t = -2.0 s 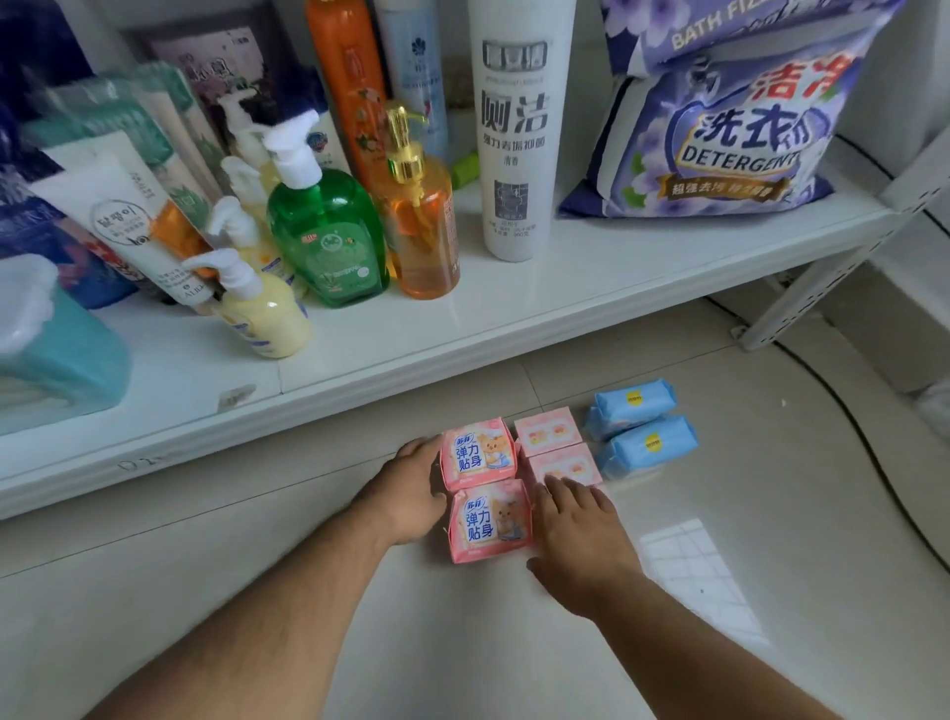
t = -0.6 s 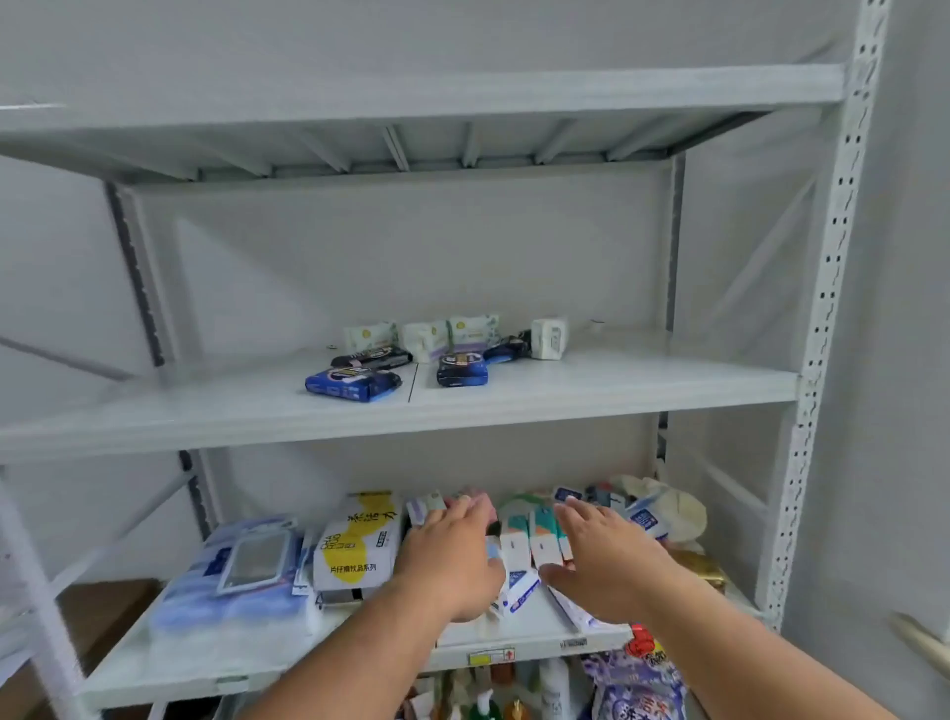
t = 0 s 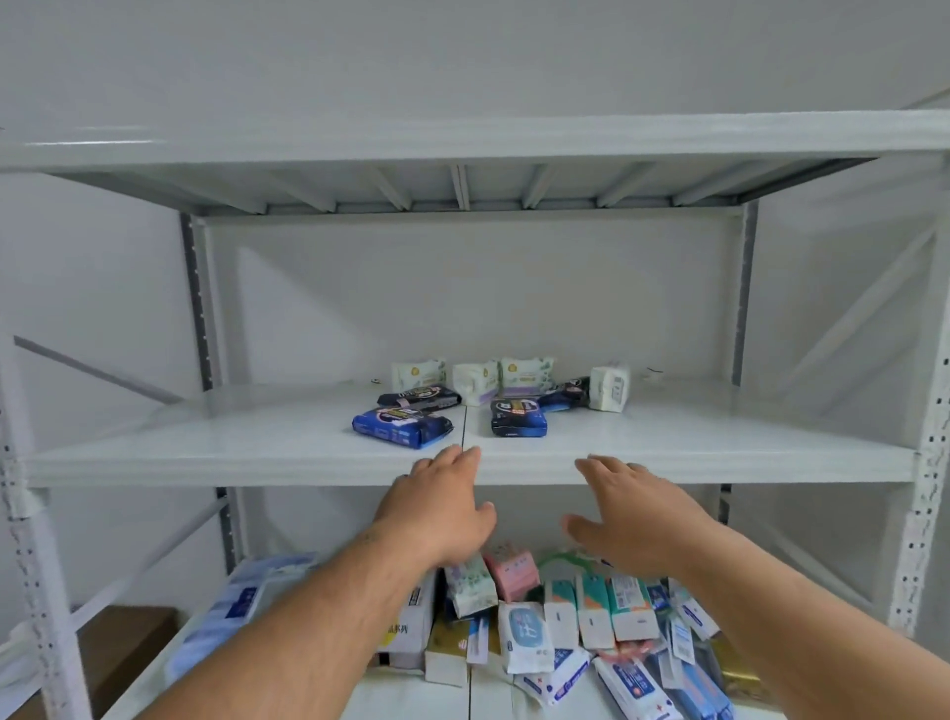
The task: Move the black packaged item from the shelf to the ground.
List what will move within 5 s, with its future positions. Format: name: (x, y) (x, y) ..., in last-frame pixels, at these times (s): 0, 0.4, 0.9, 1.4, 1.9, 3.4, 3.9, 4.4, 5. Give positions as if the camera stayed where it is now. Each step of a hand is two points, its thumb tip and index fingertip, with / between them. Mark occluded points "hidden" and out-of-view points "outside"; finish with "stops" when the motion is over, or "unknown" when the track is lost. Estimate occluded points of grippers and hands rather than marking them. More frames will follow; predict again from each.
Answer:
black and blue sanitary pad pack: (402, 426) (402, 426) (412, 412) (425, 397) (410, 407) (458, 392) (446, 395) (466, 388) (473, 460)
black and blue sanitary pad pack: (518, 417) (518, 417) (507, 412) (507, 405) (500, 406) (516, 378) (493, 401) (502, 414) (488, 511)
left hand: (493, 495)/(478, 434) (404, 404)/(401, 375) (446, 436)/(419, 422) (416, 393)/(415, 399) (380, 406)/(378, 421) (450, 401)/(447, 400) (457, 407)/(456, 398) (450, 390)/(456, 390) (438, 440)/(438, 434)
right hand: (558, 512)/(574, 451) (516, 420)/(543, 409) (510, 396)/(536, 421) (505, 411)/(523, 415) (503, 407)/(521, 408) (515, 388)/(513, 396) (499, 410)/(545, 375) (530, 416)/(531, 400) (538, 507)/(535, 491)

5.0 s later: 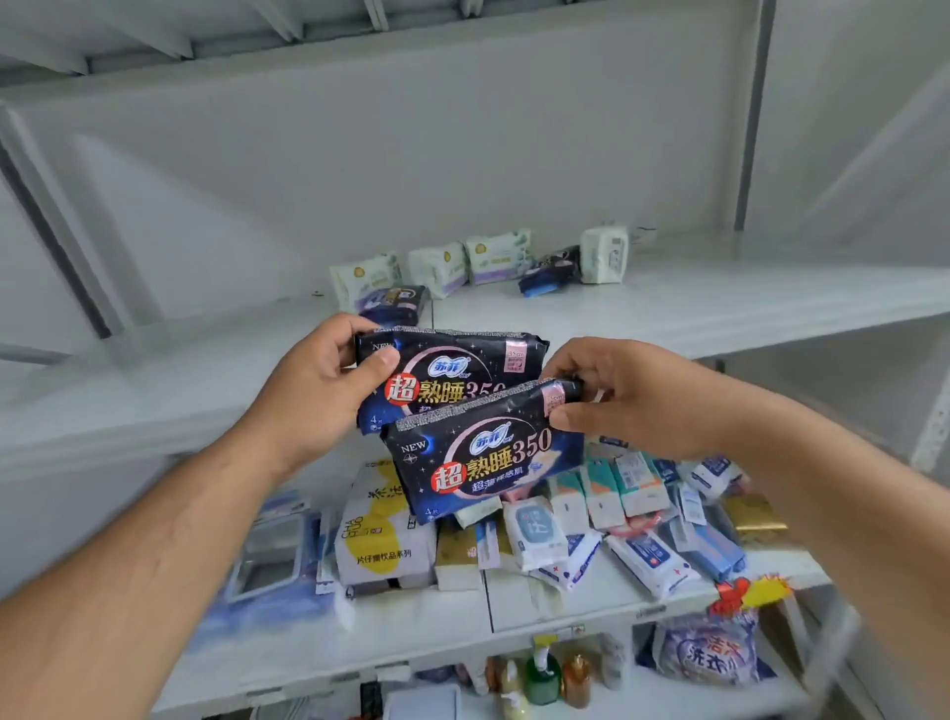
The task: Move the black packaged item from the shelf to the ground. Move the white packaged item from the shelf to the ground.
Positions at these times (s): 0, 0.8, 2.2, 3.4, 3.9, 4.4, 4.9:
black and blue sanitary pad pack: (450, 376) outside outside stops
black and blue sanitary pad pack: (487, 450) outside outside outside stops
left hand: (394, 352)/(393, 343) outside outside outside outside (534, 643)/(517, 565) (480, 394)/(458, 328)
right hand: (553, 421)/(546, 400) outside outside outside outside (558, 654)/(558, 559) (541, 423)/(543, 353)

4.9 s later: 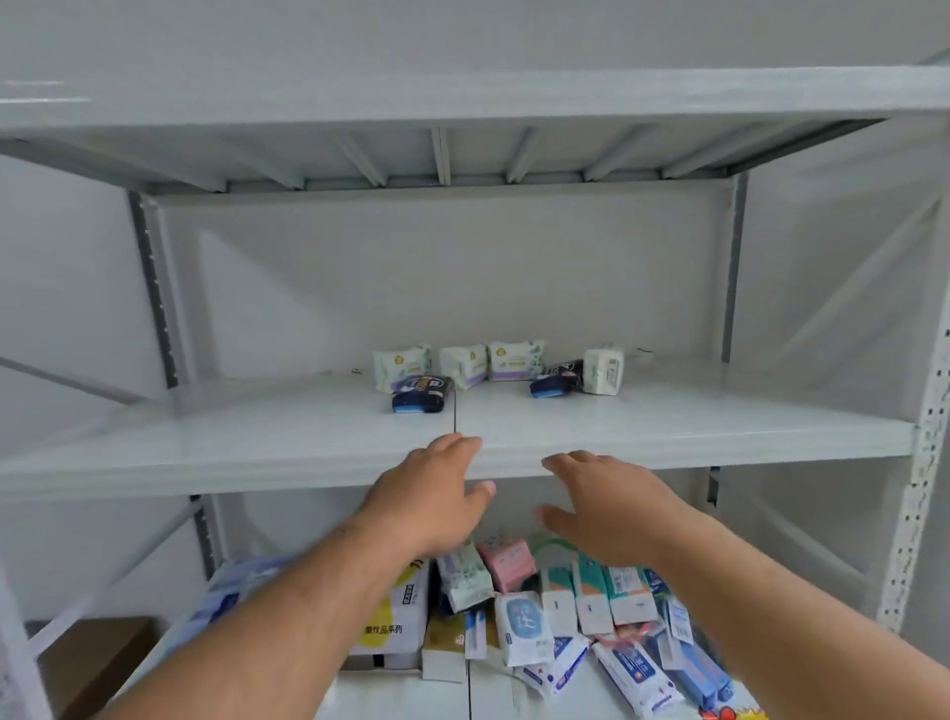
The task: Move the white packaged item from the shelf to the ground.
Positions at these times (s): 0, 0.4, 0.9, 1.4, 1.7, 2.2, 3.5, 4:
black and blue sanitary pad pack: (422, 393) (422, 393) (434, 389) (446, 409) (448, 411) (456, 409) outside outside
black and blue sanitary pad pack: (557, 380) (557, 380) (545, 372) (533, 386) (531, 398) (524, 401) outside outside
left hand: (492, 475)/(481, 425) (443, 387)/(434, 365) (446, 379)/(435, 380) (437, 389)/(450, 398) (441, 391)/(433, 376) (450, 399)/(443, 393) outside outside
right hand: (534, 504)/(542, 451) (532, 415)/(549, 392) (537, 379)/(550, 362) (532, 395)/(542, 401) (537, 383)/(548, 386) (519, 405)/(541, 401) outside outside

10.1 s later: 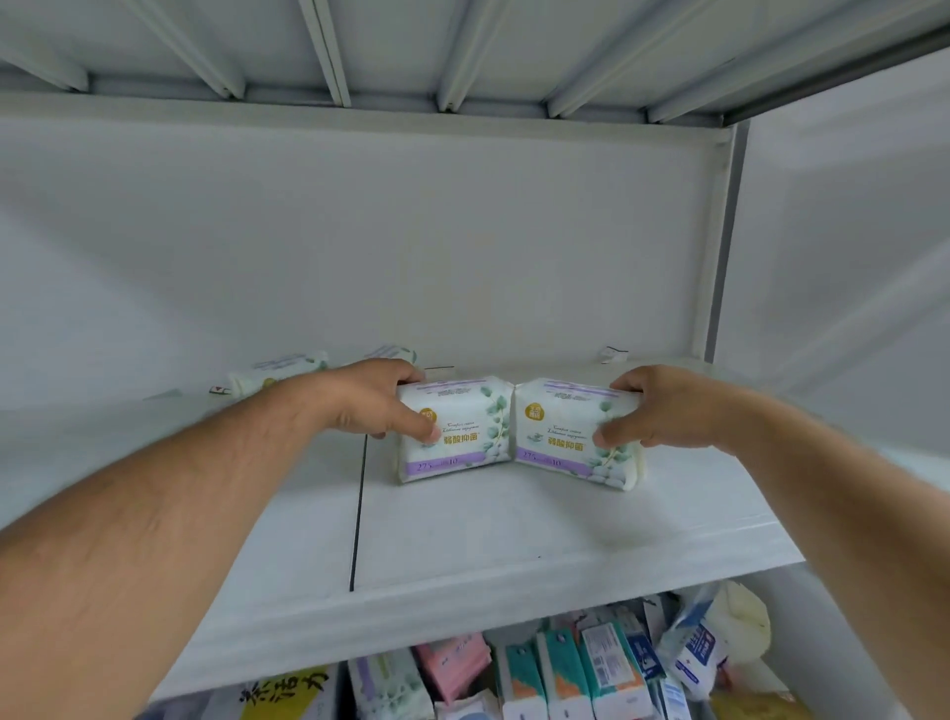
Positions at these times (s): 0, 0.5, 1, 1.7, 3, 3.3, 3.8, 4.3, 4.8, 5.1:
white and purple pad pack: (456, 428) (374, 509) hidden outside outside outside outside stops
white and purple pad pack: (577, 432) (573, 531) hidden outside outside outside outside stops
left hand: (437, 439)/(429, 398) (343, 535)/(331, 448) unknown
right hand: (596, 449)/(608, 415) (620, 564)/(609, 475) unknown

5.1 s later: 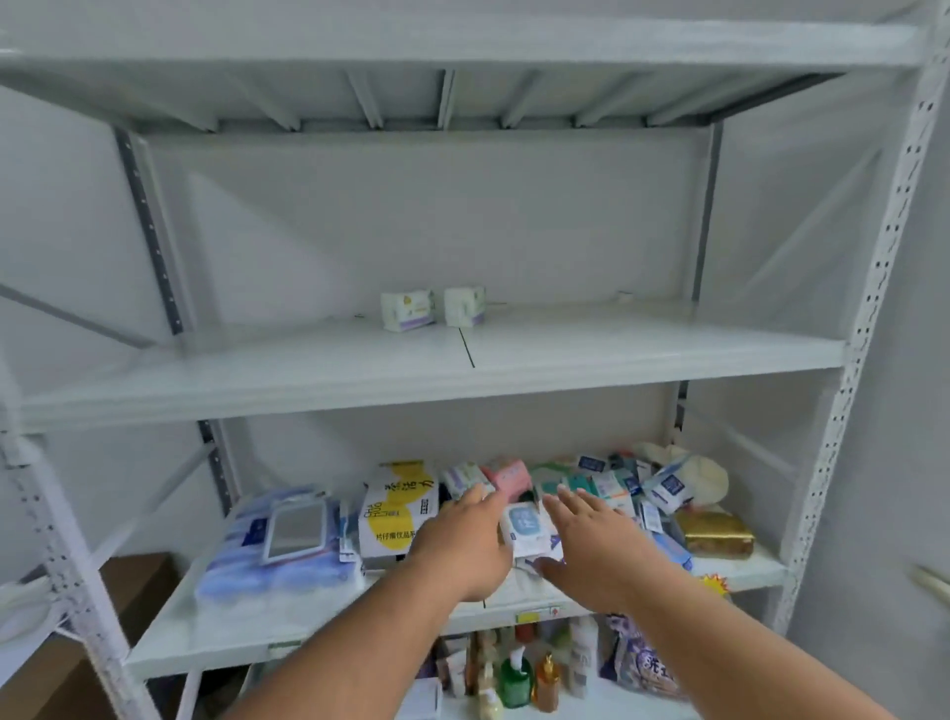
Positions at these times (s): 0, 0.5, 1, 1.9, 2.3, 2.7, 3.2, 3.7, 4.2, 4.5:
white and purple pad pack: (408, 309) (408, 309) (408, 309) (411, 310) (388, 320) (384, 317) (354, 313) (291, 428) (374, 710) outside
white and purple pad pack: (465, 306) (465, 306) (465, 306) (462, 312) (454, 313) (453, 315) (464, 305) (417, 513) outside outside
left hand: (508, 540)/(508, 482) (460, 366)/(448, 311) (404, 299)/(396, 266) (414, 314)/(394, 297) (380, 322)/(372, 300) (382, 317)/(370, 301) (344, 323)/(336, 300) (270, 449)/(270, 407) outside/(349, 672) outside
right hand: (529, 552)/(542, 482) (530, 369)/(542, 317) (476, 311)/(482, 279) (475, 298)/(453, 283) (442, 290)/(457, 295) (460, 317)/(464, 302) (471, 310)/(477, 287) (420, 545)/(436, 490) outside outside

